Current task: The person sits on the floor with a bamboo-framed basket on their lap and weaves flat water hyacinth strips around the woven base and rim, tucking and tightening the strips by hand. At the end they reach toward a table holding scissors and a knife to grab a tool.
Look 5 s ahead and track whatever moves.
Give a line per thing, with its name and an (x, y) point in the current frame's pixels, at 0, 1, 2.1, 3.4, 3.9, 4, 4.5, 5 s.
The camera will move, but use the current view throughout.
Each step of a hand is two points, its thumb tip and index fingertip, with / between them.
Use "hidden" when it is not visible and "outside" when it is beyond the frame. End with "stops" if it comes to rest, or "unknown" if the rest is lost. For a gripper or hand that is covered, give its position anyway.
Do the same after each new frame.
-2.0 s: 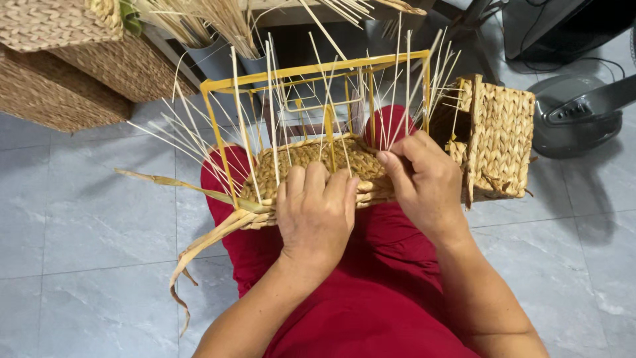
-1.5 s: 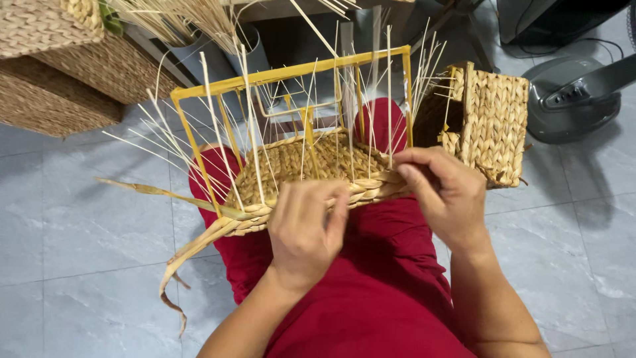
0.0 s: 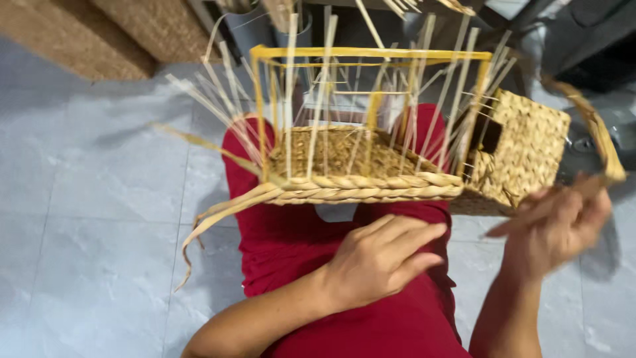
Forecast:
yellow-framed woven basket: (363, 134) (363, 134) (376, 132) (377, 135) (372, 139) (374, 127) (310, 106) (297, 143)
wide water hyacinth strip: (596, 169) (201, 244) (207, 212) (251, 199) (245, 192) (240, 194) (339, 240) (359, 245)
narrow water hyacinth strip: (214, 219) (214, 219) (235, 230) (264, 192) (254, 180) (251, 175) (288, 174) (320, 202)
left hand: (434, 264)/(439, 228) (209, 317)/(217, 296) (258, 179)/(257, 169) (268, 200)/(266, 177) (264, 185)/(273, 180) (239, 167)/(252, 155) (172, 140)/(187, 133) (196, 178)/(194, 163)
right hand: (555, 194)/(555, 192) (338, 215)/(336, 205) (299, 178)/(302, 164) (310, 188)/(301, 171) (275, 188)/(282, 176) (292, 175)/(299, 164) (454, 126)/(462, 118) (420, 157)/(416, 143)

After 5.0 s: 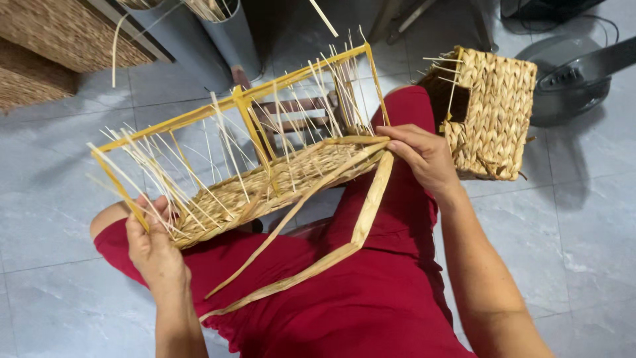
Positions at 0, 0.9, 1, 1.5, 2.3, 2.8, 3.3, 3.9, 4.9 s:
yellow-framed woven basket: (253, 154) (249, 143) (248, 141) (250, 141) (249, 141) (250, 139) (247, 143) stops
wide water hyacinth strip: (343, 249) (334, 238) (334, 240) (350, 238) (265, 223) (252, 184) (283, 196) (262, 196) (253, 179)
narrow water hyacinth strip: (293, 211) (234, 150) (228, 149) (252, 211) (239, 235) (193, 216) (274, 249) (299, 252) (317, 234)
left hand: (151, 215)/(144, 197) (367, 133)/(377, 134) (373, 128)/(375, 130) (361, 162)/(351, 128) (343, 166)/(344, 146) (360, 170)/(348, 156) (362, 189)/(349, 162) (361, 263)/(349, 217) (351, 139)/(351, 131)
right hand: (390, 143)/(383, 129) (384, 129)/(385, 120) (386, 127)/(384, 118) (370, 138)/(362, 129) (382, 125)/(375, 114) (358, 144)/(361, 133) (363, 139)/(363, 131) (368, 135)/(367, 129) (373, 132)/(370, 123)

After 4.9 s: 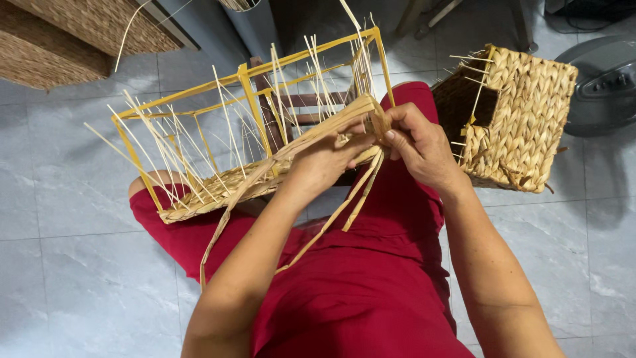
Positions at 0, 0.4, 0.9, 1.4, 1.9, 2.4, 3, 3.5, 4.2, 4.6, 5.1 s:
wide water hyacinth strip: (263, 171) (314, 199) (245, 204) (239, 201) (253, 196) (291, 176) (235, 201) (276, 236) (253, 238) (258, 227) (213, 188)
narrow water hyacinth strip: (323, 231) (311, 261) (330, 234) (332, 238) (325, 190) (317, 129) (309, 64) (213, 175) (218, 260) (248, 195) (203, 214)
left hand: (365, 138)/(365, 129) (360, 160)/(364, 125) (333, 170)/(317, 149) (337, 182)/(319, 168) (351, 153)/(349, 147) (304, 145)/(298, 121) (348, 132)/(349, 135) (393, 199)/(392, 173) (329, 170)/(323, 157) (338, 178)/(343, 141) (323, 158)/(323, 142)
right hand: (388, 131)/(386, 122) (379, 128)/(374, 125) (373, 142)/(365, 129) (377, 123)/(383, 124) (394, 118)/(397, 111) (352, 144)/(355, 132) (366, 136)/(368, 124) (359, 144)/(351, 131) (359, 136)/(367, 134) (365, 129)/(369, 120) (342, 159)/(336, 136)

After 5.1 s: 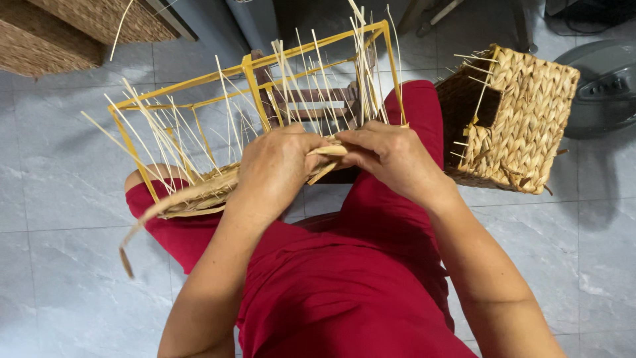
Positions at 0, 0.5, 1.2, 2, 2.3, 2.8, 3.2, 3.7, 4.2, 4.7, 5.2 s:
wide water hyacinth strip: (214, 184) (243, 142) (242, 221) (198, 225) (238, 196) (213, 212) (213, 214) (221, 224) (223, 232) (224, 232) (220, 226)
narrow water hyacinth strip: (204, 211) (205, 236) (213, 263) (293, 208) (233, 232) (193, 170) (284, 76) (264, 78) (218, 188) (218, 203) hidden
left hand: (326, 156)/(327, 139) (334, 139)/(344, 142) (353, 158)/(331, 110) (303, 174)/(289, 150) (333, 165)/(334, 157) (317, 157)/(312, 148) (321, 154)/(318, 137) (317, 145)/(330, 150) (302, 168)/(293, 155) (317, 196)/(311, 168) (309, 175)/(311, 156)
right hand: (346, 157)/(341, 134) (353, 138)/(354, 129) (350, 137)/(340, 133) (346, 132)/(350, 131) (353, 130)/(352, 120) (331, 164)/(326, 137) (334, 143)/(338, 136) (339, 139)/(333, 137) (334, 150)/(328, 140) (332, 141)/(334, 137) (341, 130)/(343, 127)

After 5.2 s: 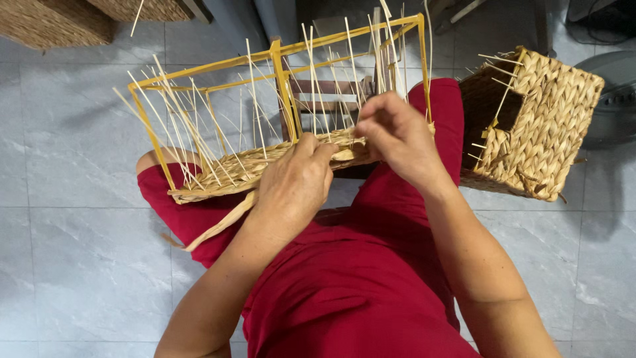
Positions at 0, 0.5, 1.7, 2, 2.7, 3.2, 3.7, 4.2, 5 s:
wide water hyacinth strip: (234, 214) (201, 167) (295, 171) (209, 185) (186, 174) (210, 180) (206, 183) (256, 198) (260, 170)
left hand: (326, 168)/(330, 148) (315, 153)/(304, 142) (301, 171)/(291, 162) (307, 187)/(291, 163) (299, 159)/(289, 147) (323, 127)/(325, 132) (296, 162)/(288, 144) (240, 176)/(236, 167) (258, 184)/(251, 173)
right hand: (362, 124)/(364, 120) (333, 148)/(337, 137) (336, 140)/(339, 138) (335, 137)/(342, 134) (320, 152)/(324, 141) (336, 138)/(336, 133) (325, 149)/(319, 142) (323, 143)/(325, 138) (306, 172)/(298, 150)

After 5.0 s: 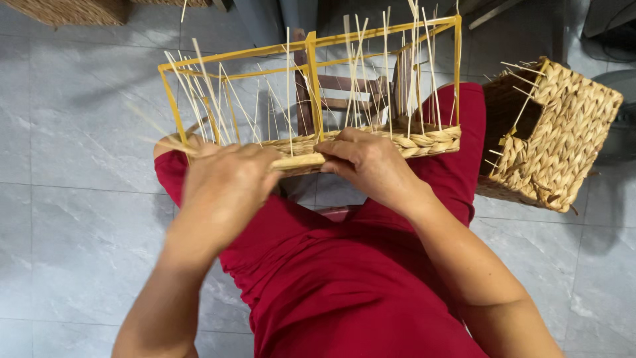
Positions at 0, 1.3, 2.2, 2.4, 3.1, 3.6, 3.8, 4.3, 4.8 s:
wide water hyacinth strip: (283, 162) (323, 67) (284, 101) (294, 132) (212, 183) (225, 199) (222, 204) (234, 172) (226, 183)
left hand: (279, 175)/(273, 164) (308, 142)/(307, 107) (278, 153)/(281, 142) (279, 170)/(283, 160) (248, 235)/(245, 229) (314, 178)/(309, 175) (303, 183)/(300, 182) (278, 215)/(261, 197) (302, 168)/(299, 158)
right hand: (325, 167)/(320, 145) (336, 134)/(345, 110) (345, 137)/(339, 114) (343, 138)/(339, 119) (343, 145)/(339, 119) (358, 163)/(357, 133) (357, 166)/(355, 134) (358, 156)/(355, 131) (358, 148)/(356, 125)

